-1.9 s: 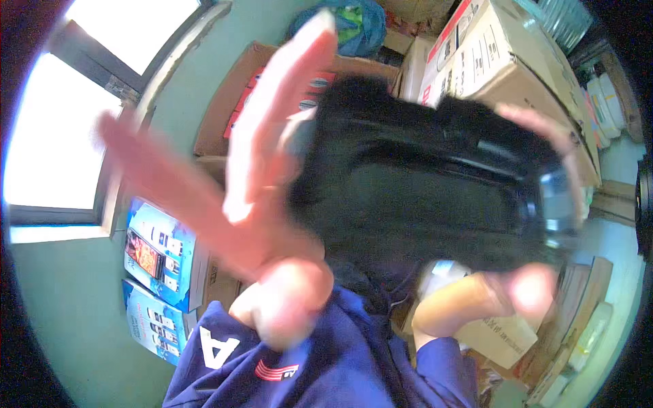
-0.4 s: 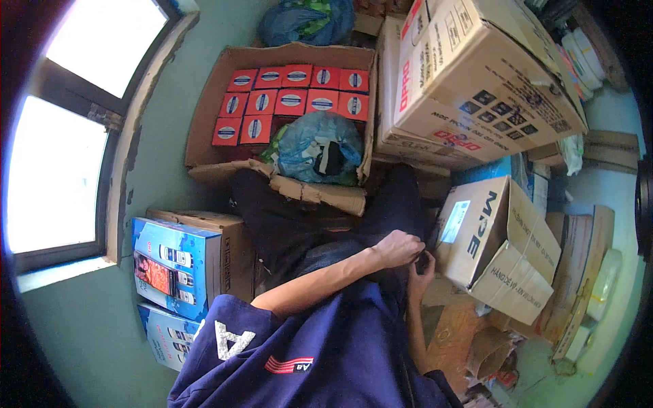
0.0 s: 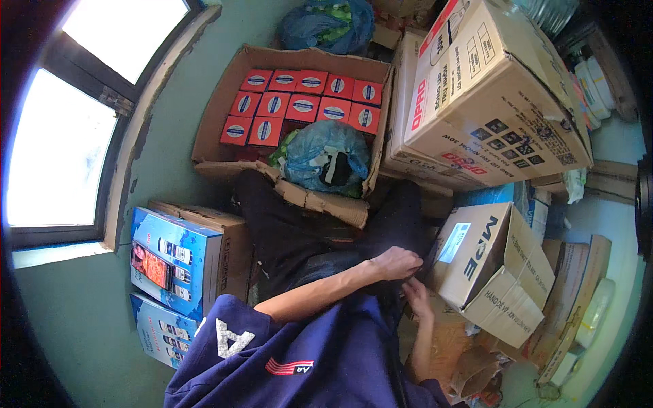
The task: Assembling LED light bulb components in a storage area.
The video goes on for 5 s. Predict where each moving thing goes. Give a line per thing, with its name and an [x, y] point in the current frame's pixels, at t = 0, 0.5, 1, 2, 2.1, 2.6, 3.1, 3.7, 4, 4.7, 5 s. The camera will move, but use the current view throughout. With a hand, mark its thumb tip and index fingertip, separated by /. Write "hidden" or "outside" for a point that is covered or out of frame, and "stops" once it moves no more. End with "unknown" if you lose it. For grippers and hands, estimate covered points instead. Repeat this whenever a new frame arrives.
black cloth: [339, 170] [339, 170] [339, 170] [379, 204] [385, 193] [306, 156] [303, 172] [345, 163] [366, 153] [373, 155] [360, 163]
round white junction box: hidden hidden hidden hidden [315, 158] [316, 145] [311, 148] [330, 183] [347, 193] [356, 179] [346, 162]
left hand: [414, 269]/[414, 267] [416, 268]/[416, 266] [342, 178]/[345, 167] [315, 173]/[316, 166] [318, 165]/[315, 163] [288, 144]/[325, 138] [276, 142]/[319, 136] [302, 146]/[320, 133] [324, 149]/[337, 144] [367, 168]/[352, 135] [330, 143]/[341, 126]
right hand: [403, 287]/[400, 275] [406, 275]/[407, 270] [433, 284]/[428, 278] [385, 211]/[390, 189] [395, 201]/[400, 180] [298, 177]/[312, 147] [321, 183]/[317, 177] [348, 186]/[345, 159] [350, 154]/[361, 155] [374, 158]/[377, 159] [356, 174]/[361, 168]

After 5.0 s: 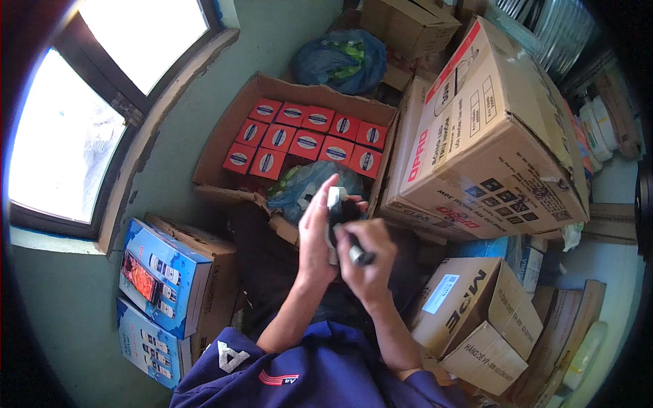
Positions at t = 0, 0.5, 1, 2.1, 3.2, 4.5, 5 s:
black cloth: [347, 220] [386, 220] [349, 218] [311, 211] [303, 211] hidden [373, 231]
round white junction box: [336, 214] [325, 214] [331, 226] [354, 207] [325, 252] [339, 193] [339, 193]
left hand: [322, 194]/[336, 177] [299, 192]/[328, 170] [318, 214]/[343, 187] [318, 200]/[309, 195] [297, 195]/[311, 196] [347, 221]/[345, 211] [305, 211]/[304, 202]
right hand: [344, 227]/[350, 222] [407, 203]/[402, 196] [376, 194]/[370, 172] [335, 227]/[380, 176] [322, 271]/[335, 218] [359, 214]/[336, 214] [379, 217]/[375, 214]

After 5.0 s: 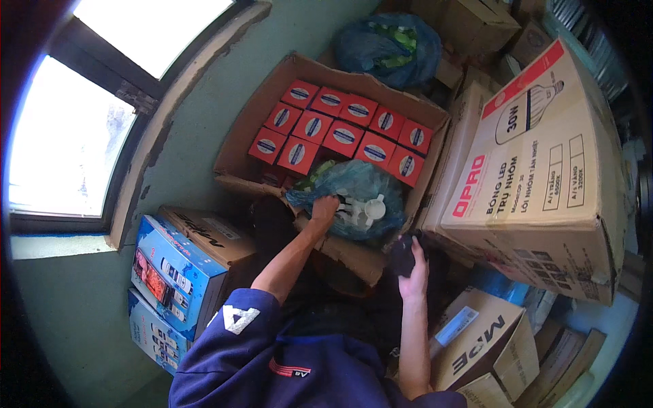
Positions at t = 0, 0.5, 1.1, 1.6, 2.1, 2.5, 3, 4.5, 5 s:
black cloth: [404, 255] [397, 257] [370, 240] [385, 237] [397, 255] [382, 258] [369, 270] [370, 312] [386, 280]
round white junction box: hidden [333, 213] [349, 228] [360, 247] [356, 268] [354, 264] hidden [326, 280] [346, 299]
left hand: [333, 210]/[334, 200] [340, 215]/[335, 213] [344, 218]/[362, 212] [341, 223]/[364, 222] [350, 240]/[359, 246] [334, 231]/[357, 236] [338, 276]/[348, 266] [317, 264]/[335, 245] [326, 288]/[369, 254]
right hand: [413, 242]/[409, 235] [408, 240]/[402, 234] [361, 238]/[380, 229] [364, 233]/[386, 234] [381, 243]/[384, 227] [381, 267]/[389, 266] [357, 271]/[367, 263] [349, 303]/[361, 290] [406, 277]/[394, 259]

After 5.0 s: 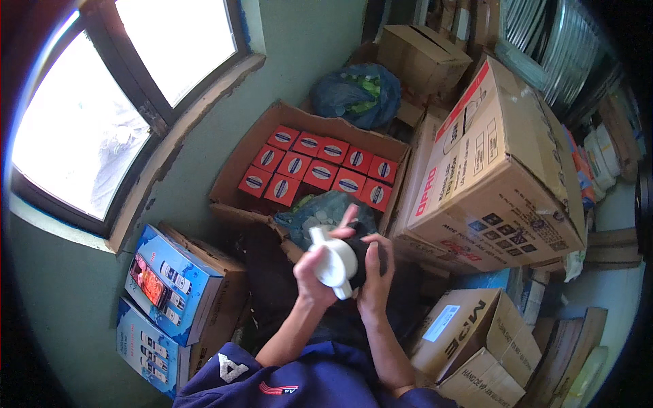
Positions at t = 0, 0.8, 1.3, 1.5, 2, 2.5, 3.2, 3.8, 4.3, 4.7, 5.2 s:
black cloth: [364, 255] [332, 260] [331, 248] [337, 270] [358, 270] [309, 240] [255, 225] [265, 227] [277, 232] stops
round white junction box: [334, 262] [355, 249] [346, 259] [356, 254] [365, 250] [345, 282] [338, 230] [344, 233] hidden hidden hidden
left hand: [318, 248]/[348, 227] [325, 225]/[335, 214] [323, 220]/[338, 227] [341, 231]/[351, 236] [372, 269]/[360, 259] [322, 232]/[311, 230] [266, 221]/[253, 210] [277, 223]/[265, 209] [287, 229]/[281, 217] [287, 229]/[281, 217] [290, 225]/[284, 215]
right hand: [379, 249]/[368, 239] [347, 261]/[366, 222] [347, 268]/[363, 237] [359, 263]/[382, 236] [370, 266]/[374, 247] [345, 286]/[350, 269] [333, 237]/[342, 219] [341, 245]/[347, 222] [314, 241]/[324, 226] [302, 237]/[298, 226] [355, 207]/[357, 202]

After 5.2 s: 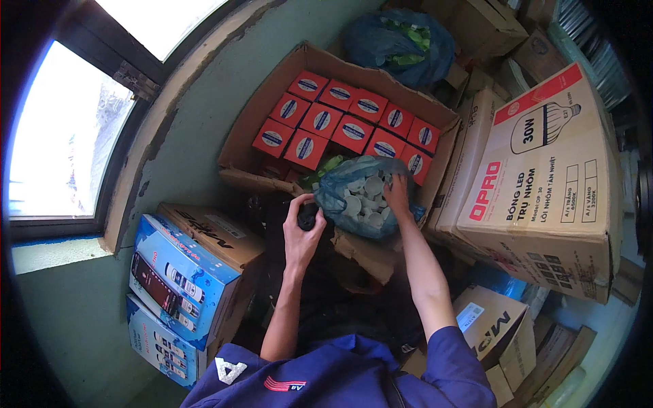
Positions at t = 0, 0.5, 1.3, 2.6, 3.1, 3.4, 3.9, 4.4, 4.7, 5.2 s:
black cloth: [308, 216] [315, 214] [366, 242] [390, 298] [361, 271] [351, 260] [387, 276] [383, 263] [377, 273] [368, 273]
round white junction box: hidden hidden [395, 241] [395, 249] [394, 304] [386, 325] [439, 249] [413, 264] [412, 259] [404, 289]
left hand: [322, 212]/[314, 197] [329, 210]/[320, 195] [374, 233]/[368, 215] [407, 275]/[396, 284] [367, 238]/[367, 259] [373, 234]/[368, 252] [407, 255]/[394, 265] [400, 233]/[382, 244] [388, 238]/[377, 248] [359, 230]/[367, 247]
right hand: [391, 178]/[395, 172] [375, 180]/[380, 171] [419, 252]/[399, 220] [410, 256]/[383, 241] [371, 306]/[404, 270] [373, 329]/[388, 285] [463, 257]/[454, 221] [396, 283]/[406, 255] [393, 282]/[400, 256] [404, 301]/[432, 260]

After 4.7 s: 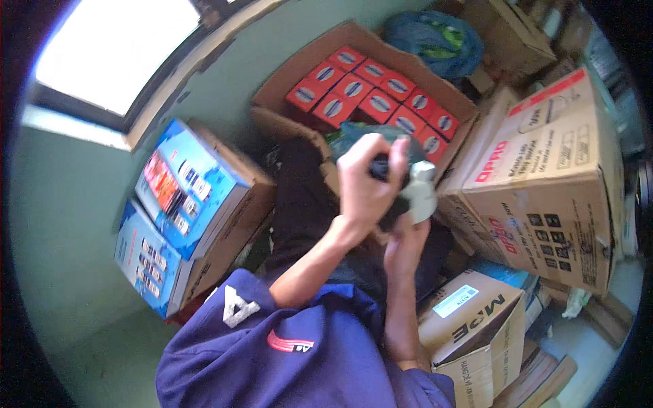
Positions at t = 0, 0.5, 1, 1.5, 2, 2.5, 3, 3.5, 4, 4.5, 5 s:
black cloth: [388, 178] [377, 185] [387, 192] [377, 175] [373, 197] [367, 194] [358, 177] [408, 196] [427, 176] [428, 206] [365, 164]
round white junction box: [419, 193] [410, 206] [413, 188] [402, 192] [432, 183] [405, 153] [387, 149] [375, 157] [380, 176] [378, 173] hidden
left hand: [401, 143]/[390, 155] [377, 139]/[380, 160] [384, 142]/[393, 164] [372, 129]/[387, 156] [354, 125]/[368, 154] [371, 149]/[392, 139] [323, 138]/[383, 128] [342, 128]/[391, 133] [371, 140]/[384, 146] [364, 136]/[383, 149] [349, 150]/[364, 147]
right hand: [398, 210]/[408, 190] [409, 215]/[438, 186] [424, 195]/[436, 171] [404, 195]/[416, 166] [417, 177]/[458, 158] [393, 199]/[416, 132] [338, 217]/[360, 184] [378, 211]/[419, 194] [418, 174]/[428, 182] [415, 197]/[429, 202] [352, 171]/[366, 150]

